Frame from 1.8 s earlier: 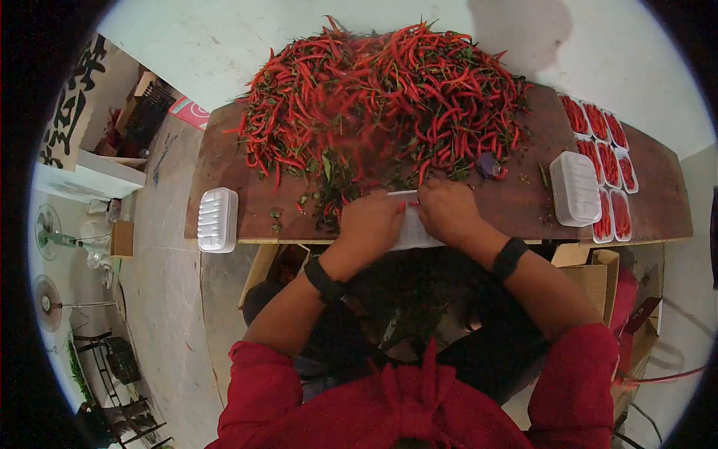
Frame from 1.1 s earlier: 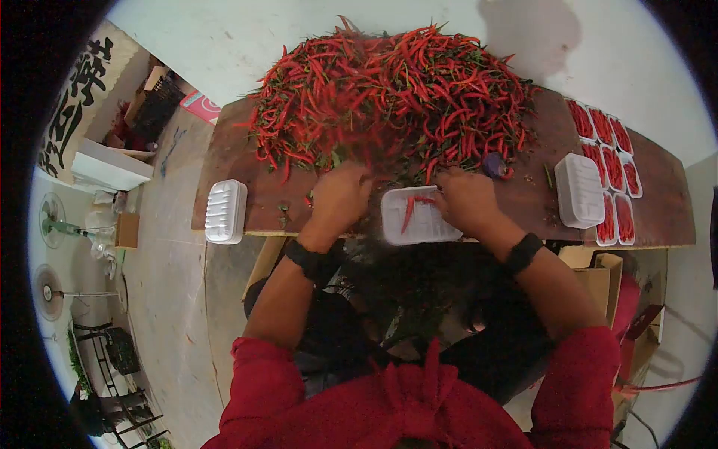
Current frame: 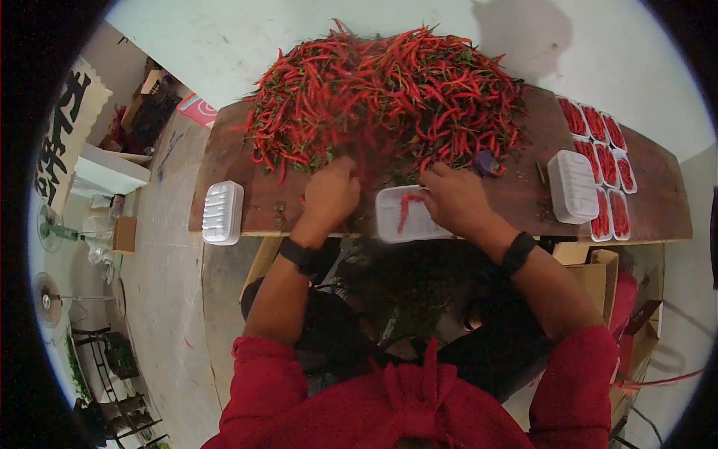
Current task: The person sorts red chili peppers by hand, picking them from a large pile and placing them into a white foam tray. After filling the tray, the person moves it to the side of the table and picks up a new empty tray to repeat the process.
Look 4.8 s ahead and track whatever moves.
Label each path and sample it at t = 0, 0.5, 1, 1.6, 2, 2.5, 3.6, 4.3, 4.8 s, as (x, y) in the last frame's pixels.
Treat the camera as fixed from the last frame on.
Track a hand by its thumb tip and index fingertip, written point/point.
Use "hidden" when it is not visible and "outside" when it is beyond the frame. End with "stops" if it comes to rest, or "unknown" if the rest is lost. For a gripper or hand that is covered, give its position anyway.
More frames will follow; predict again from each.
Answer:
small red chili pepper: (356, 173) (365, 190) (399, 179) (417, 200) (415, 199) (413, 199) (417, 205) stops
left hand: (351, 180)/(349, 169) (360, 197)/(361, 194) (350, 181)/(351, 178) (378, 197)/(377, 191) (379, 198)/(378, 191) (381, 202)/(381, 196) (377, 178)/(372, 164) (331, 161)/(332, 164) (379, 238)/(378, 232)
right hand: (429, 198)/(431, 188) (388, 200)/(381, 184) (407, 187)/(407, 177) (429, 209)/(431, 205) (428, 205)/(430, 201) (421, 204)/(427, 197) (426, 198)/(431, 193) (402, 204)/(406, 196) (391, 249)/(391, 247)

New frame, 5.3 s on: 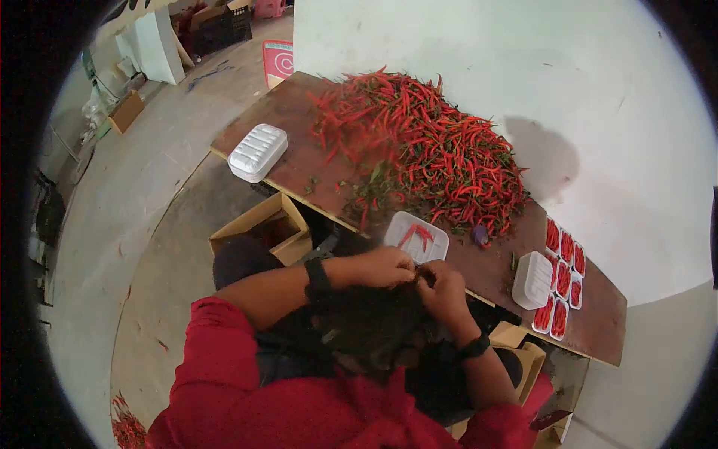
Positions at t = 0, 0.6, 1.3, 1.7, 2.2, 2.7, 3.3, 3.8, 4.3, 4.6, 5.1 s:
thin red chili pepper: (416, 271) (427, 244) (419, 235) (417, 241) stops
left hand: (413, 278)/(406, 280) (406, 279)/(397, 276) (391, 278)/(383, 274) (383, 219)/(380, 216) (371, 211)/(373, 205) (367, 211)/(370, 205) (371, 196)/(372, 188) (368, 187)/(375, 179) (375, 196)/(380, 189) (379, 196)/(384, 188) (391, 207)/(388, 204)
right hand: (421, 278)/(425, 268) (431, 245)/(436, 245) (419, 239)/(424, 239) (448, 222)/(449, 228) (601, 358)/(628, 297) (596, 353)/(620, 313) (469, 242)/(459, 238) (512, 252)/(521, 231) (593, 338)/(614, 315) (588, 321)/(605, 298) (592, 283)/(614, 263)

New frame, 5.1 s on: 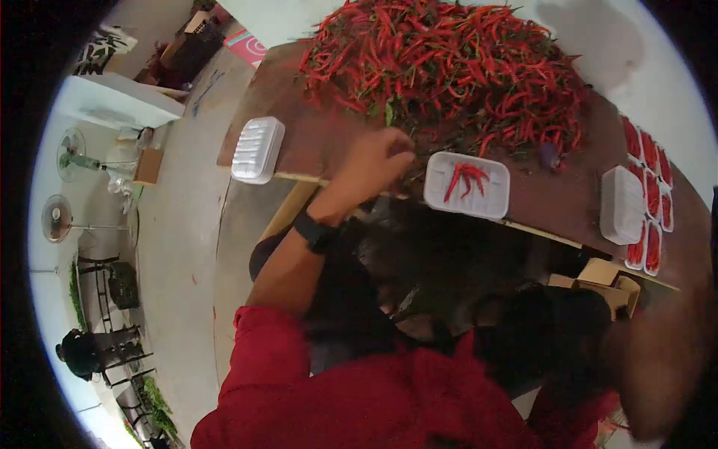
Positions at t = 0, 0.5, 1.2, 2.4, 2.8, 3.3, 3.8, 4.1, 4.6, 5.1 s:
short red chili pepper: hidden (447, 237) (466, 245) (462, 239) (484, 183) (475, 174) stops
left hand: (413, 159)/(410, 154) (443, 228)/(443, 232) (452, 242)/(451, 237) (451, 241)/(444, 234) (443, 239)/(428, 230) (438, 240)/(423, 232) (436, 241)/(422, 231) (412, 204)/(404, 197) (382, 178)/(395, 169) (385, 183)/(386, 171)

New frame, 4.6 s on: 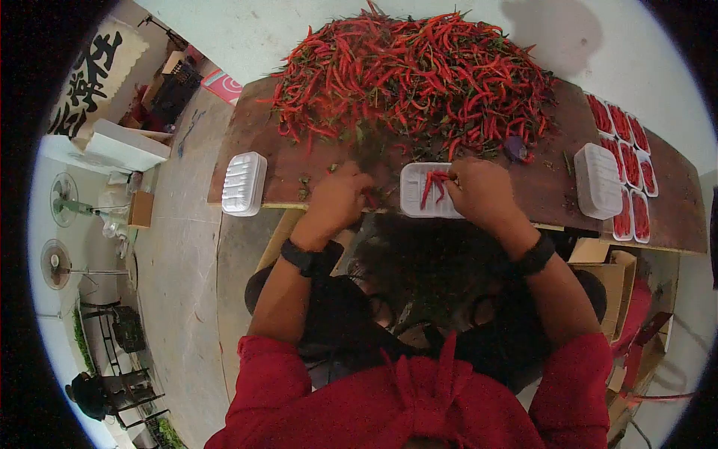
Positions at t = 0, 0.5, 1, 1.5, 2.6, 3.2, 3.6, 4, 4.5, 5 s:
slender red chili pepper: (368, 198) (363, 188) (409, 242) (425, 224) (429, 175) (427, 180) (414, 184) stops
left hand: (360, 195)/(371, 185) (363, 199)/(362, 188) (395, 249)/(398, 238) (409, 225)/(407, 223) (423, 178)/(417, 171) (424, 179)/(416, 173) (383, 147)/(377, 141) (378, 164)/(377, 146) (395, 157)/(393, 154) (410, 207)/(407, 204)
right hand: (451, 185)/(458, 180) (434, 208)/(439, 199) (423, 244)/(428, 241) (439, 229)/(441, 233) (455, 215)/(456, 211) (457, 218)/(458, 214) (461, 211)/(462, 208) (464, 213)/(465, 208) (467, 214)/(469, 209) (439, 225)/(438, 212)

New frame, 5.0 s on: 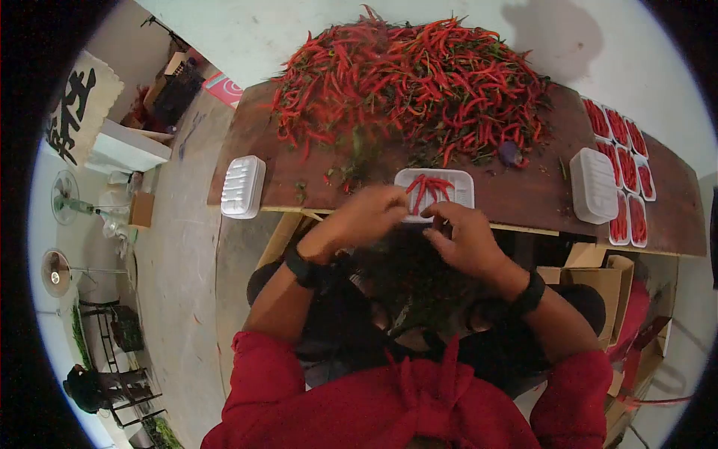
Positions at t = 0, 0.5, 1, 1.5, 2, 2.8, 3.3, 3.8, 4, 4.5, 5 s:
red chili pepper: hidden (420, 226) (424, 229) (447, 186) (438, 183) (434, 182) (431, 182) (431, 182) (430, 182) (425, 182) (420, 181)
left hand: (404, 212)/(401, 209) (412, 227)/(411, 230) (416, 234)/(412, 227) (412, 252)/(398, 245) (403, 247)/(390, 240) stops
right hand: (432, 230)/(431, 217) (427, 234)/(427, 225) (428, 236)/(431, 231) (453, 191)/(455, 185) (445, 184)/(448, 181) (435, 180)/(442, 181) (429, 178)/(439, 180) (435, 175)/(442, 174) (435, 179)/(441, 172) stops

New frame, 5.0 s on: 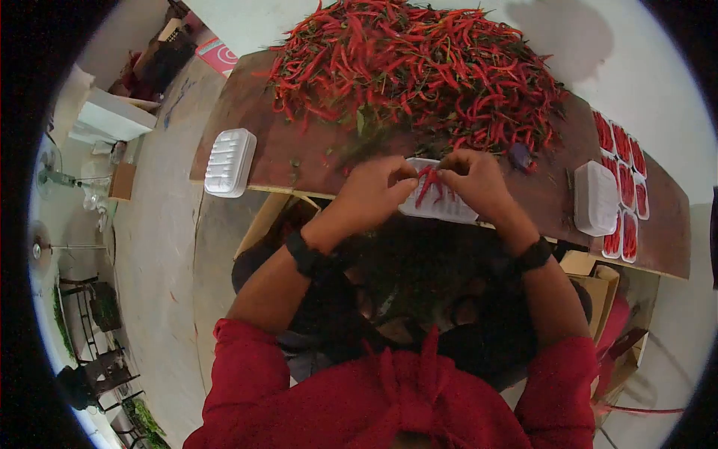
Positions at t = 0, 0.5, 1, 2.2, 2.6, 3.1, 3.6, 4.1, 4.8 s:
white foam tray: (440, 191) (440, 191) (440, 191) (440, 191) (440, 191) (440, 191) (440, 191) (437, 190) (460, 189)
red chili pepper: (429, 173) (443, 175) (456, 177) stops
left hand: (416, 185)/(411, 181) (432, 191)/(432, 186) (425, 171)/(420, 164) (407, 151)/(403, 142) (354, 161)/(352, 147) (312, 156)/(317, 145) (325, 145)/(317, 141) (359, 180)/(358, 173) (386, 170)/(380, 165)
right hand: (443, 174)/(445, 168) (444, 187)/(441, 180) (466, 180)/(466, 174) (470, 180)/(470, 173) (479, 176)/(481, 171) (481, 193)/(482, 190) (475, 193)/(476, 190) (482, 194)/(485, 189) (500, 193)/(502, 173)

